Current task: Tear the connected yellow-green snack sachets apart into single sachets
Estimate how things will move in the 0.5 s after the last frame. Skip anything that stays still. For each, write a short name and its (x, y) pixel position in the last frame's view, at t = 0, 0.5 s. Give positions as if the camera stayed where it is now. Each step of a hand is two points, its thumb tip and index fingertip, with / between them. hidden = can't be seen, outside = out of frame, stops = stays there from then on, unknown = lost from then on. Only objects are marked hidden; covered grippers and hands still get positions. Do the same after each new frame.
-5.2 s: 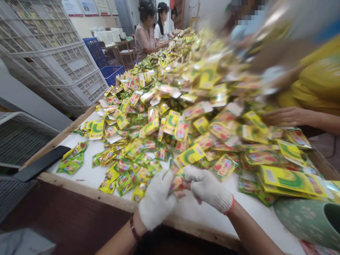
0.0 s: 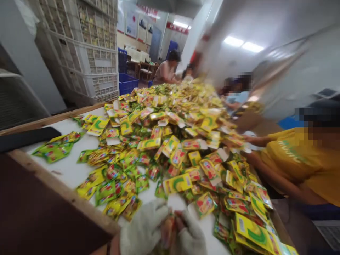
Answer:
left hand: (162, 222)/(170, 215) (127, 182)/(126, 185)
right hand: (176, 220)/(171, 215) (154, 191)/(147, 187)

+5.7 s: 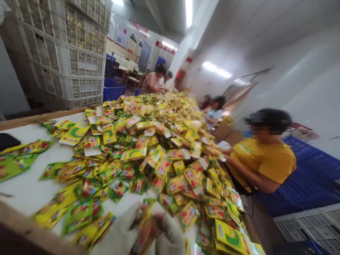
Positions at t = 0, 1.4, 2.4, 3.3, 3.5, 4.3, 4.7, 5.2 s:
stack of yellow-green sachets: (147, 227) (153, 247) outside stops
stack of yellow-green sachets: hidden hidden (151, 209) (155, 212) (165, 207) (153, 215) (147, 221) (147, 228)
left hand: (146, 223)/(148, 212) (154, 226)/(153, 233) (110, 222)/(113, 221) (151, 213)/(145, 213) (163, 190)/(160, 191) (139, 225)/(142, 204) (138, 230)/(143, 214) (136, 239)/(145, 216)

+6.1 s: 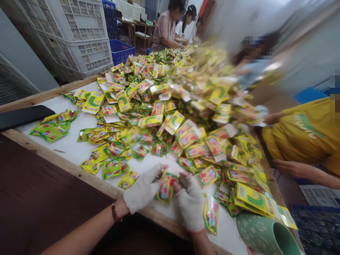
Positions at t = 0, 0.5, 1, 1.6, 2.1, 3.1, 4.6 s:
stack of yellow-green sachets: (166, 188) (165, 198) (166, 199) (175, 211) stops
stack of yellow-green sachets: hidden hidden hidden hidden (184, 162) (166, 179) (167, 180)
small yellow sachet: (129, 180) (129, 180) (129, 180) (134, 183) (136, 185) hidden hidden
left hand: (163, 180)/(166, 170) (167, 182)/(170, 177) (169, 181)/(167, 188) (138, 175)/(142, 176) (135, 175)/(138, 177) (163, 179)/(157, 175) (163, 182)/(169, 171)
right hand: (176, 182)/(178, 175) (176, 183)/(174, 180) (177, 185)/(173, 190) (191, 174)/(189, 183) (186, 164)/(184, 162) (164, 181)/(168, 179) (177, 167)/(179, 174)

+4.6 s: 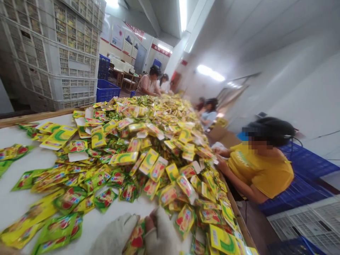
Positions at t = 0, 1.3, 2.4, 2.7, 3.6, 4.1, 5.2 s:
stack of yellow-green sachets: (137, 237) (135, 238) outside outside outside stops
stack of yellow-green sachets: hidden hidden hidden hidden hidden (137, 214) (145, 206)
left hand: (132, 241)/(141, 222) (130, 246)/(139, 227) (129, 233)/(126, 239) (125, 237)/(122, 248) (119, 184)/(119, 186) (126, 194)/(127, 193) (127, 166)/(132, 162)
right hand: (150, 215)/(151, 224) (133, 245)/(136, 254) (137, 236)/(131, 243) (139, 246)/(131, 245) (132, 197)/(129, 182) (141, 211)/(141, 214) (150, 197)/(150, 196)

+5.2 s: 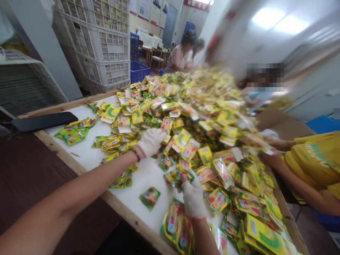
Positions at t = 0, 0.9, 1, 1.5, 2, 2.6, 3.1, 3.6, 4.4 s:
stack of yellow-green sachets: (177, 178) (172, 182) (167, 186) (165, 183) (166, 185) (163, 179) (158, 192) (159, 210) (160, 214)
left hand: (160, 141)/(164, 138) (150, 180)/(156, 169) (150, 184)/(155, 175) (161, 192)/(157, 178) (158, 190)/(162, 177) (158, 186)/(161, 169) (158, 182)/(154, 173) (158, 194)/(161, 187) (157, 202)/(164, 207)
right hand: (182, 171)/(181, 171) (175, 176)/(176, 181) (172, 180)/(173, 185) (169, 179)/(168, 178) (169, 184)/(166, 183) (170, 185)/(166, 183) (170, 182)/(172, 177) (171, 196)/(169, 194) (172, 215)/(161, 199)

